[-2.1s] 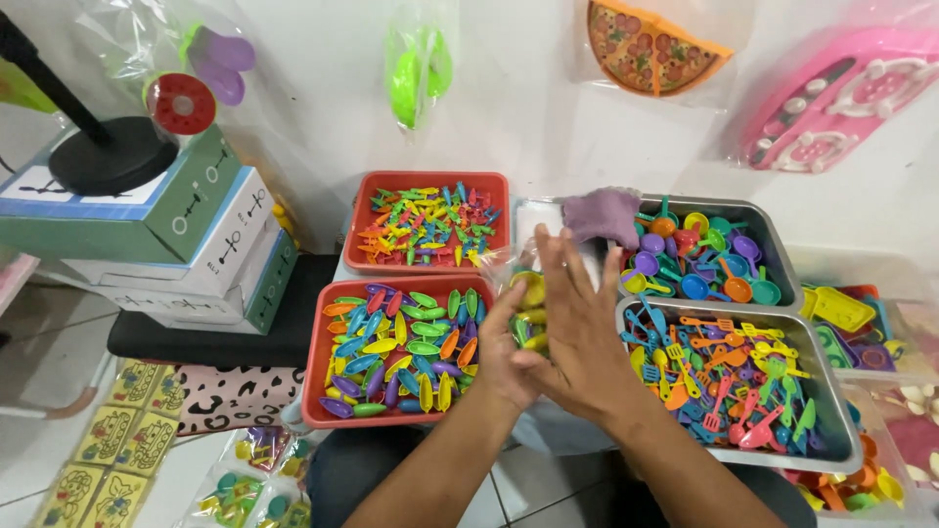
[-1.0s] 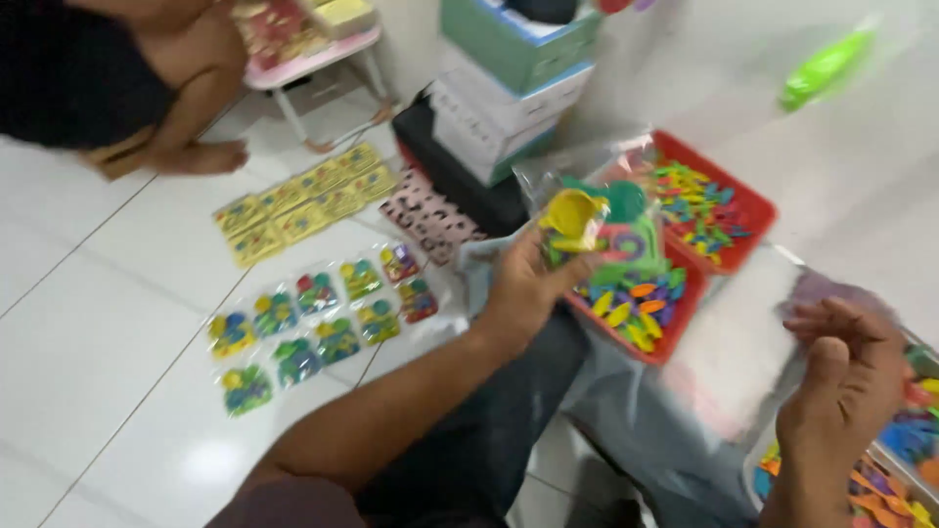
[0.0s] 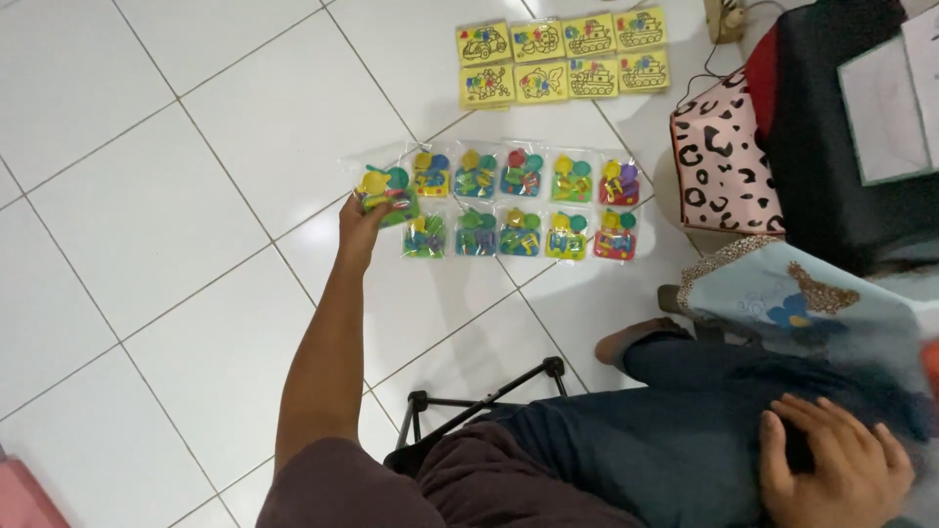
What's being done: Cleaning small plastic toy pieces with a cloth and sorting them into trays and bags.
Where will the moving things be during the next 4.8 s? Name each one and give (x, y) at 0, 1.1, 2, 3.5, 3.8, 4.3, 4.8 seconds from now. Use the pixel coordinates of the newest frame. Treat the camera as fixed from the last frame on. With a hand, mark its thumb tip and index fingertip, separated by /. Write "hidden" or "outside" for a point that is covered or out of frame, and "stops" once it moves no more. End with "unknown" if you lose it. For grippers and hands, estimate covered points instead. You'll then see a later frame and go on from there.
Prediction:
clear bag of toy kitchen pieces: (384, 191) (414, 249) hidden hidden hidden hidden hidden
left hand: (386, 206)/(380, 193) (416, 260)/(395, 238) (707, 311)/(728, 276) outside outside outside outside
right hand: (783, 429)/(786, 421) (721, 374)/(722, 377) outside outside outside outside outside

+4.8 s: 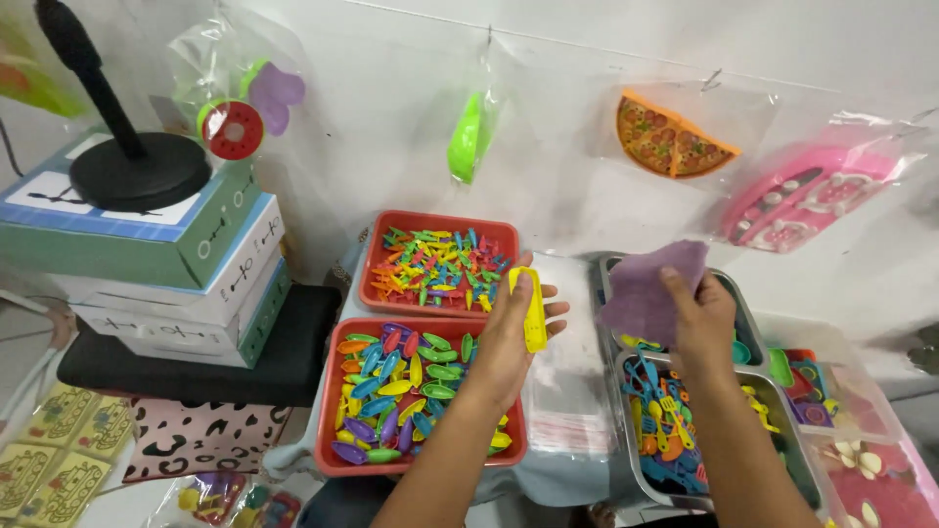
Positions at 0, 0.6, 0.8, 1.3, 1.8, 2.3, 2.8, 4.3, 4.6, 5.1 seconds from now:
yellow toy stove: (530, 308) (612, 317) (611, 310) (614, 312) (617, 327) (612, 325) (625, 321) (602, 305) (606, 302) (618, 308)
purple cloth: (648, 293) (608, 331) (604, 331) (602, 332) (608, 329) (637, 350) (625, 334) (594, 347) (593, 344) (616, 364)
left hand: (518, 270)/(530, 258) (578, 302)/(597, 281) (576, 298)/(595, 275) (580, 304)/(599, 280) (589, 311)/(601, 288) (579, 306)/(586, 286) (599, 313)/(601, 293) (561, 295)/(574, 267) (566, 296)/(580, 268) (579, 298)/(592, 269)
right hand: (666, 273)/(671, 268) (610, 361)/(609, 332) (610, 365)/(603, 332) (603, 361)/(598, 335) (602, 361)/(601, 328) (648, 356)/(645, 324) (625, 356)/(621, 318) (594, 366)/(589, 342) (593, 376)/(585, 340) (625, 359)/(624, 336)

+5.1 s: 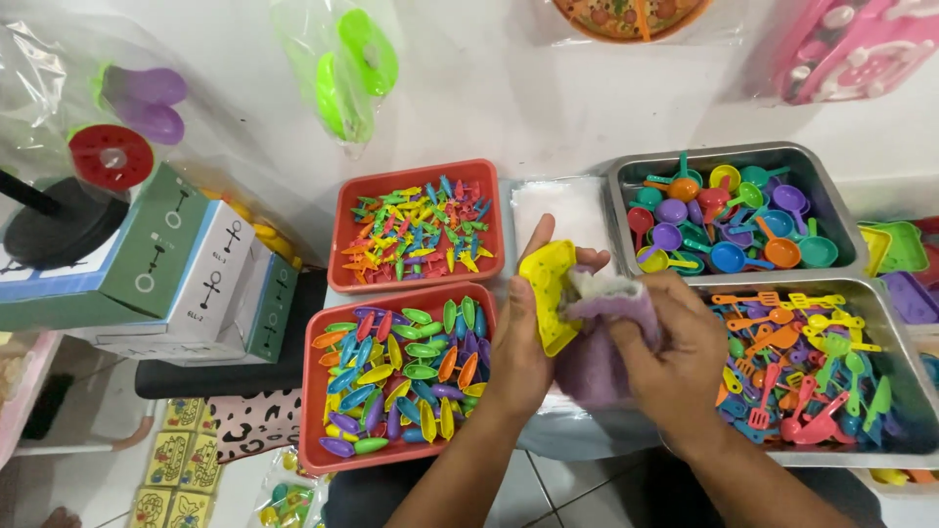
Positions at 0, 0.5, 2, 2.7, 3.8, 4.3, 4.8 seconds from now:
yellow toy stove: (552, 295) (576, 293) (514, 287) (539, 301) hidden hidden (491, 281)
purple cloth: (605, 337) (594, 337) (664, 304) (575, 300) (559, 299) (556, 302) (521, 332)
left hand: (516, 278)/(551, 219) (551, 286)/(584, 238) (517, 270)/(503, 234) (497, 272)/(546, 236) (508, 286)/(574, 292) (478, 274)/(548, 246) (418, 265)/(513, 227)
right hand: (618, 327)/(612, 297) (587, 343)/(581, 308) (691, 240)/(688, 259) (576, 343)/(556, 307) (553, 352)/(535, 291) (550, 353)/(532, 305) (542, 405)/(505, 345)

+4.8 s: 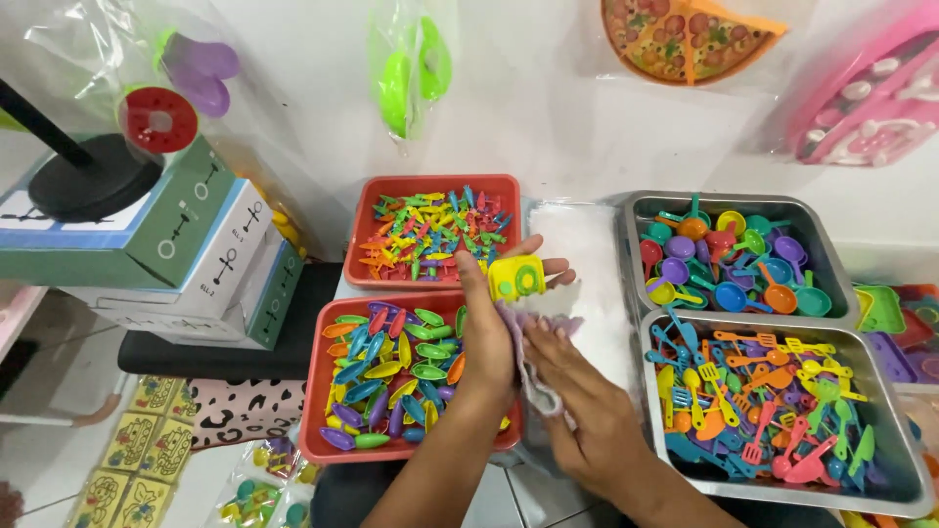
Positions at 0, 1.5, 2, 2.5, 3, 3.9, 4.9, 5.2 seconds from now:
yellow toy stove: (516, 285) (551, 290) (520, 293) (555, 287) (598, 287) (542, 283) (569, 390) (552, 326)
purple cloth: (540, 337) (573, 332) (552, 351) (573, 341) (605, 334) (568, 326) (598, 329) (592, 332)
left hand: (453, 258)/(541, 237) (496, 271)/(563, 243) (450, 280)/(517, 232) (492, 285)/(568, 233) (559, 293)/(616, 258) (498, 264)/(555, 235) (547, 282)/(606, 278) (504, 265)/(566, 258)
right hand: (551, 411)/(524, 347) (577, 363)/(562, 327) (550, 396)/(539, 352) (573, 377)/(565, 328) (587, 373)/(589, 318) (547, 390)/(532, 328) (573, 359)/(574, 303) (590, 370)/(572, 326)

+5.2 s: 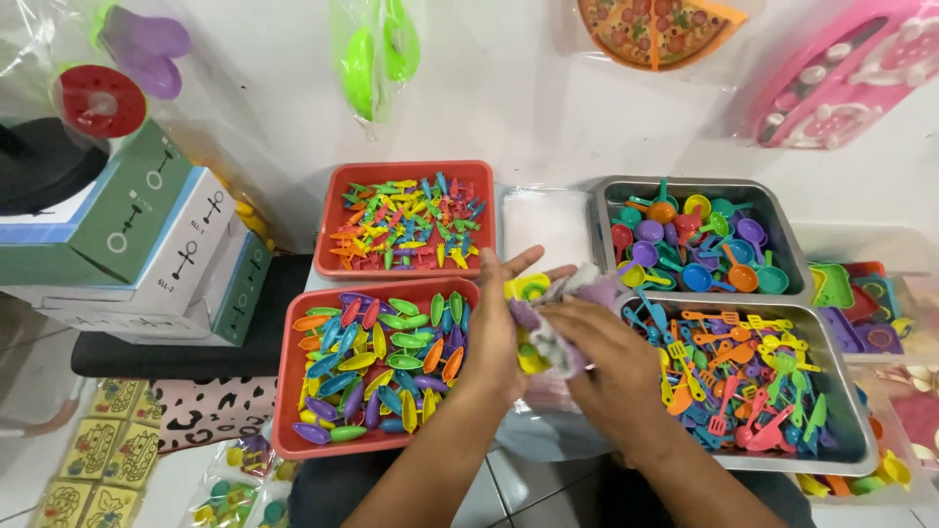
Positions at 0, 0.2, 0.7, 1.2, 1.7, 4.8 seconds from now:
yellow toy stove: (527, 315) (526, 306) (558, 281) (540, 283) stops
purple cloth: (565, 320) (661, 273) (655, 285) (623, 324) (589, 322) hidden
left hand: (477, 257)/(538, 248) (534, 272)/(526, 248) (557, 299)/(552, 242) (587, 326)/(607, 297) (584, 292)/(574, 323) unknown
right hand: (564, 357)/(545, 315) (707, 256)/(692, 268) (683, 274)/(684, 259) (671, 306)/(670, 239) (622, 320)/(615, 298) (818, 409)/(826, 412)

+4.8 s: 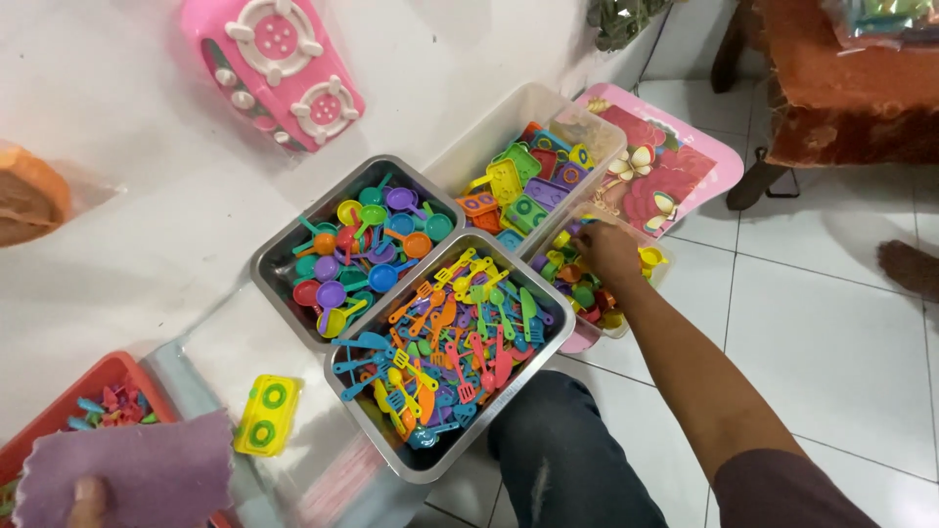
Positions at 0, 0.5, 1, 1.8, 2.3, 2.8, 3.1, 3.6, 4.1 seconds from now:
purple cloth: hidden (177, 428) (116, 472) (247, 437) (218, 468) (219, 484) (178, 469) (173, 483) (192, 473)
small green toy pot: hidden (554, 237) (113, 484) (222, 425) (204, 451) (209, 452) (221, 441) (283, 435) (274, 424)
right hand: (582, 251)/(590, 247) (573, 249)/(571, 221) (126, 512)/(92, 526) (219, 438)/(183, 406) (207, 479)/(170, 446) (224, 470)/(196, 433) (237, 455)/(220, 397) (271, 415)/(256, 410) (262, 407)/(260, 406)

